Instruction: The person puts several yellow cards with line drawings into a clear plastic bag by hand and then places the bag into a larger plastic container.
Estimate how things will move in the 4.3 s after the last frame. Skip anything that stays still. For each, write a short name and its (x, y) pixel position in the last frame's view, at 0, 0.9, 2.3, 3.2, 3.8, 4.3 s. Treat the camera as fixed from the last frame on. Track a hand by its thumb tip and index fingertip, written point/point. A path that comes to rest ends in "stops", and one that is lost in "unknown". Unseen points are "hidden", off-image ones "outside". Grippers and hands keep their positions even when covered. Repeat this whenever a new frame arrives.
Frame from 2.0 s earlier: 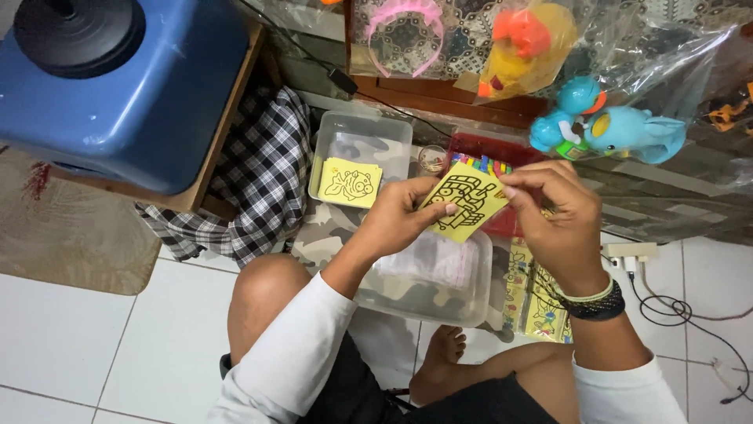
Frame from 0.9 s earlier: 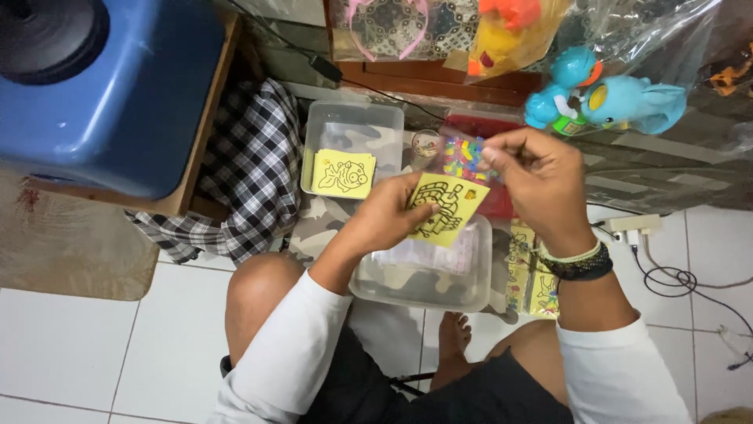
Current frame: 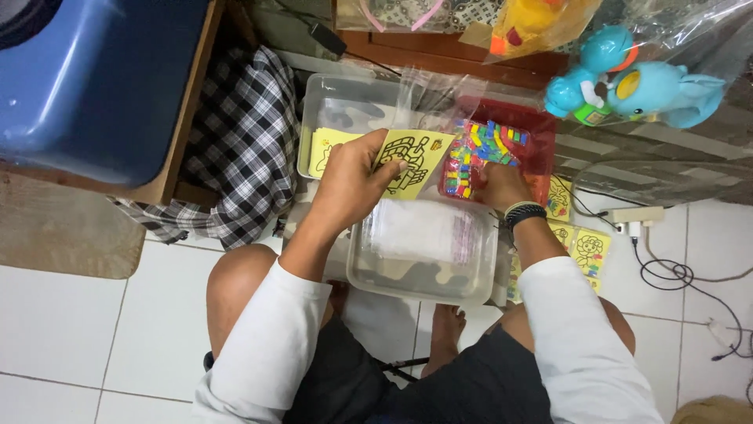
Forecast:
yellow card with tank drawing: (411, 163) (419, 165) (448, 183) (443, 176) (453, 176) (418, 135)
clear plastic bag: (419, 137) (430, 141) (466, 171) (462, 155) (460, 158) (426, 111)
strip of multicoloured paint packets: hidden (530, 121) (486, 150) (459, 161) (455, 200) (420, 160)
left hand: (400, 169)/(401, 157) (408, 169)/(406, 166) (432, 191)/(432, 181) (433, 178)/(433, 175) (440, 182)/(439, 174) (397, 147)/(404, 131)
right hand: (480, 192)/(483, 185) (542, 129)/(550, 118) (510, 165)/(496, 162) (498, 179)/(513, 168) (497, 166)/(496, 156) (537, 122)/(537, 113)

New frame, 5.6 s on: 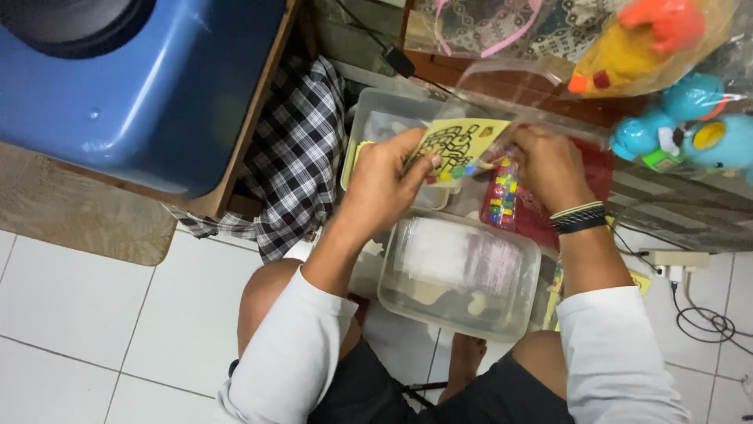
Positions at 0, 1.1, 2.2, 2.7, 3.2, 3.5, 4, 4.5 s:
yellow card with tank drawing: (456, 151) (502, 190) (513, 193) (514, 212) (497, 222) (508, 226) (497, 221) (488, 205)
clear plastic bag: (473, 127) (535, 182) (528, 171) (522, 194) (511, 203) (515, 214) (512, 205) (490, 201)
strip of multicoloured paint packets: (455, 173) (500, 205) (518, 219) (511, 230) (506, 240) (516, 248) (498, 245) (496, 227)
left hand: (434, 165)/(440, 152) (476, 199)/(478, 189) (489, 198)/(494, 193) (515, 195)/(516, 190) (492, 182)/(495, 159) (500, 190)/(493, 119) (502, 207)/(518, 193) (495, 192)/(512, 172)
right hand: (516, 151)/(512, 146) (616, 173)/(621, 182) (565, 186)/(635, 96) (546, 202)/(542, 200) (546, 196)/(535, 206) (559, 183)/(546, 194) (557, 183)/(549, 180) (519, 201)/(525, 175)

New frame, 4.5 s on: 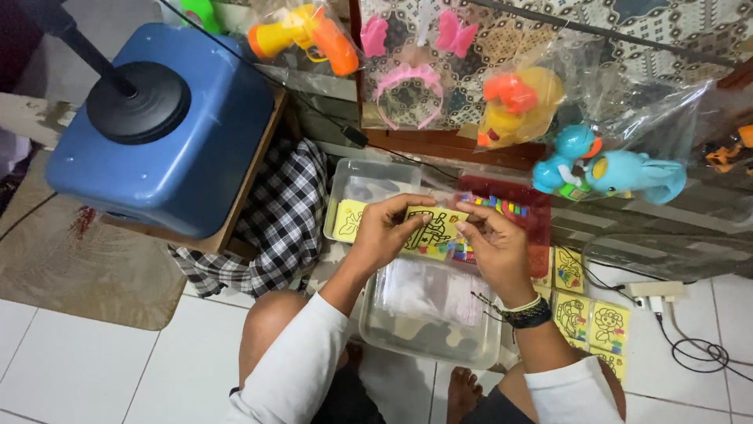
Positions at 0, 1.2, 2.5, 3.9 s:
yellow card with tank drawing: (431, 232) (439, 241) (511, 242) (622, 382)
clear plastic bag: (432, 228) (439, 240) (511, 242) (622, 382)
strip of multicoloured paint packets: (439, 249) (447, 258) (518, 266) (614, 396)
left hand: (433, 221)/(441, 204) (423, 233)/(423, 227) (437, 276)/(442, 260) (423, 316)/(452, 282)
right hand: (455, 227)/(456, 207) (469, 222)/(469, 221) (536, 242)/(541, 238) (641, 395)/(637, 386)

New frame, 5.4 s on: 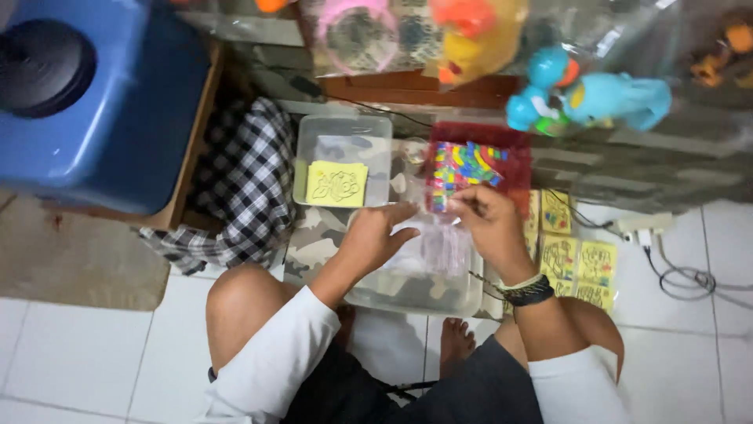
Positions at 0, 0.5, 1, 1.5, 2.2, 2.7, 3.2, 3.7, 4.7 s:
clear plastic bag: (440, 236) (430, 236) (431, 240) (425, 246) (426, 211) (419, 196) (423, 196) (394, 174) (348, 158)
yellow card with fish drawing: (337, 184) (337, 184) (337, 184) (337, 184) (337, 184) (337, 184) (339, 190) (344, 187) (474, 163)
left hand: (414, 237)/(417, 213) (422, 229)/(429, 222) (424, 227)/(424, 222) (430, 232)/(421, 227) (413, 235)/(414, 216) (409, 226)/(410, 210) (411, 226)/(411, 208) (392, 188)/(391, 168) (361, 176)/(356, 161)
right hand: (448, 204)/(449, 197) (438, 209)/(434, 199) (433, 229)/(437, 202) (434, 232)/(436, 224) (379, 195)/(370, 180) (368, 197)/(373, 175) (365, 198)/(368, 176) (375, 184)/(374, 171) (467, 200)/(513, 152)

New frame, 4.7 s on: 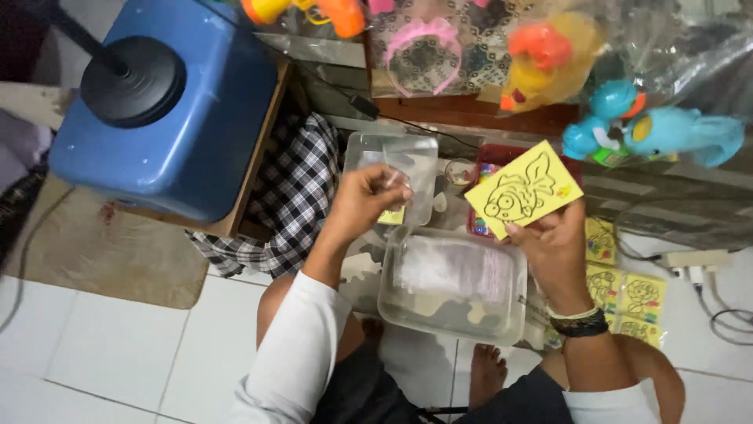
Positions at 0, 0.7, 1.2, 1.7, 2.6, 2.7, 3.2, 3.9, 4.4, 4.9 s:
clear plastic bag: (398, 177) (464, 250) (465, 247) (464, 242) (468, 245) (468, 245) (466, 247) (443, 209) (439, 205) (448, 199)
yellow card with fish drawing: (524, 191) (560, 189) (526, 200) (514, 207) (479, 237) (475, 242) (463, 259) (439, 221) (433, 218) (440, 215)
left hand: (409, 195)/(405, 180) (467, 256)/(471, 240) (466, 245)/(471, 231) (465, 241)/(470, 231) (466, 245)/(465, 238) (467, 246)/(464, 239) (478, 249)/(483, 227) (429, 224)/(432, 213) (424, 223)/(425, 215) (429, 219)/(431, 210)
right hand: (511, 226)/(561, 182) (539, 215)/(598, 177) (520, 222)/(563, 176) (522, 223)/(548, 183) (498, 233)/(501, 221) (492, 238)/(496, 224) (481, 245)/(481, 241) (517, 213)/(514, 200) (473, 229)/(486, 230) (529, 208)/(533, 197)

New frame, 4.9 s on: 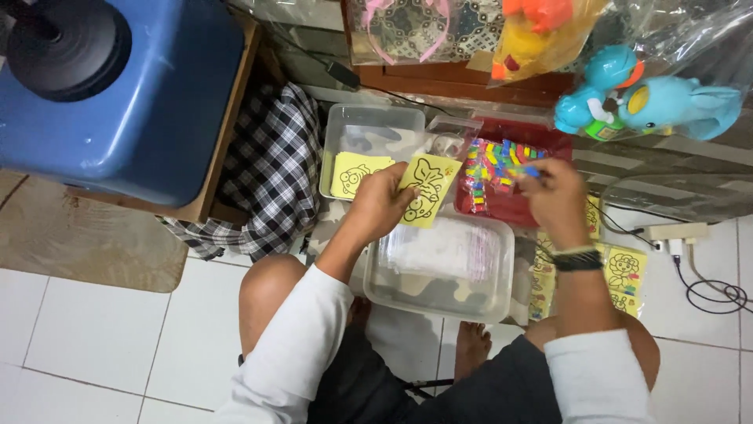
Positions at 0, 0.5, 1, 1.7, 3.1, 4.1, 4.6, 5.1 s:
clear plastic bag: (435, 172) (457, 193) (460, 195) (461, 205) (400, 131) (431, 166) (450, 191) (453, 190)
yellow card with fish drawing: (426, 190) (442, 202) (444, 205) (452, 212) (392, 150) (423, 181) (436, 201) (441, 202)
strip of multicoloured paint packets: (525, 172) (489, 178) (513, 174) (475, 191) (392, 151) (428, 176) (440, 199) (442, 201)
thin wooden stick: hidden hidden hidden hidden hidden (515, 173) (475, 194) (486, 178)
left hand: (415, 194)/(417, 185) (425, 209)/(430, 197) (427, 213)/(434, 202) (437, 218)/(442, 212) (381, 162)/(383, 144) (411, 181)/(415, 173) (422, 202)/(428, 195) (427, 206)/(434, 196)
right hand: (522, 177)/(526, 165) (477, 207)/(477, 203) (525, 177)/(521, 169) (484, 196)/(491, 172) (441, 145)/(458, 137) (538, 171)/(548, 171) (482, 201)/(485, 199) (507, 177)/(510, 176)

